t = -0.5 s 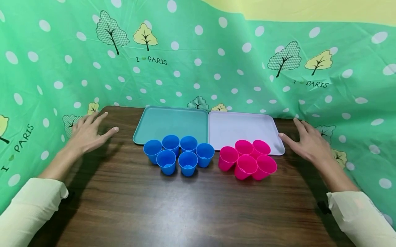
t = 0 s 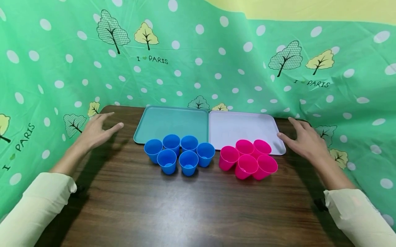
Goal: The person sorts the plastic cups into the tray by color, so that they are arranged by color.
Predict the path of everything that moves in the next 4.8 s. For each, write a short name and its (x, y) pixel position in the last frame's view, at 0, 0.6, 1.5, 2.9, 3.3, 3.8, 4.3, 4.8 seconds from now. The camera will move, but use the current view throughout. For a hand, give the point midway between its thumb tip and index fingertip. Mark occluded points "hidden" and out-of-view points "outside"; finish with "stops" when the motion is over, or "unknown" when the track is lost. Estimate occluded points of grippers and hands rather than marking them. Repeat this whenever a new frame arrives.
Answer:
left hand: (122, 117) (130, 121) (140, 124) (147, 132) stops
right hand: (292, 125) (282, 126) (272, 125) (249, 124) (236, 130) (218, 140) (208, 151) (208, 154)

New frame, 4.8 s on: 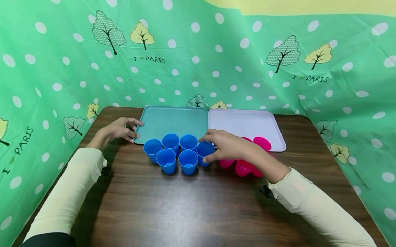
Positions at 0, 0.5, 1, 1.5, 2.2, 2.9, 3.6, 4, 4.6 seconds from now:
blue plastic cup: (205, 154) (206, 151) (209, 143) (209, 133) (200, 117) (198, 110) (186, 107) stops
right hand: (207, 153) (209, 149) (212, 140) (212, 129) (204, 114) (200, 105) (189, 102) (190, 103) (193, 103)

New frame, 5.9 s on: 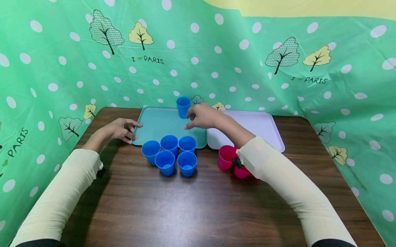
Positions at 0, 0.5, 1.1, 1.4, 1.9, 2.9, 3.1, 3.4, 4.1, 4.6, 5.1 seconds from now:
blue plastic cup: (187, 145) (187, 145) (187, 145) (188, 145) (188, 144) (194, 136) (195, 134) (197, 131) (198, 122) (199, 116) (199, 113)
right hand: (191, 123) (197, 130) (195, 144) (193, 146) (193, 145) (199, 133) (201, 130) (203, 128) (204, 117) (206, 111) (205, 108)

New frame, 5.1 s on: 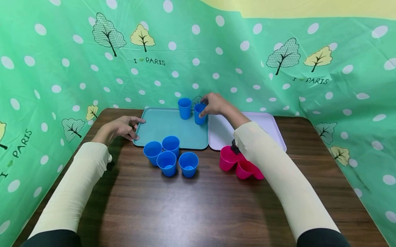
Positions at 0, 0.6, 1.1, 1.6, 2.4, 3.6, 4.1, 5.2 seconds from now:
right hand: (206, 109) (206, 105) (208, 104) (209, 105) (211, 110) (195, 135) (190, 148) (188, 165)

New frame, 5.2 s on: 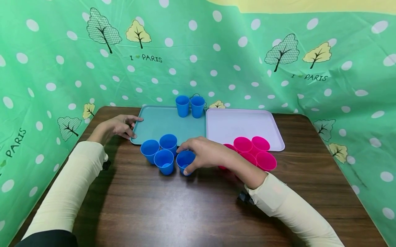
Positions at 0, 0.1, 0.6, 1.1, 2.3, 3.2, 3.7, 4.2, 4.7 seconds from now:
blue plastic cup: (186, 163) (186, 163) (185, 162) (188, 154) (199, 129) (198, 122) (198, 120) stops
right hand: (185, 164) (186, 164) (186, 163) (189, 154) (200, 127) (201, 117) (204, 114) (205, 117) (204, 118)

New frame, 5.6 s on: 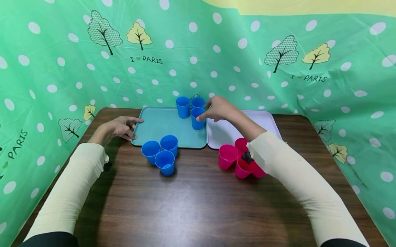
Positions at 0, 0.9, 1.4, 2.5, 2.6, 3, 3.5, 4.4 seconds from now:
blue plastic cup: (170, 144) (170, 144) (170, 144) (169, 144) (169, 144) (169, 144) (169, 144) (171, 133)
right hand: (207, 114) (190, 127) (180, 137) (174, 143) (174, 143) (174, 144) (174, 142) (175, 128)

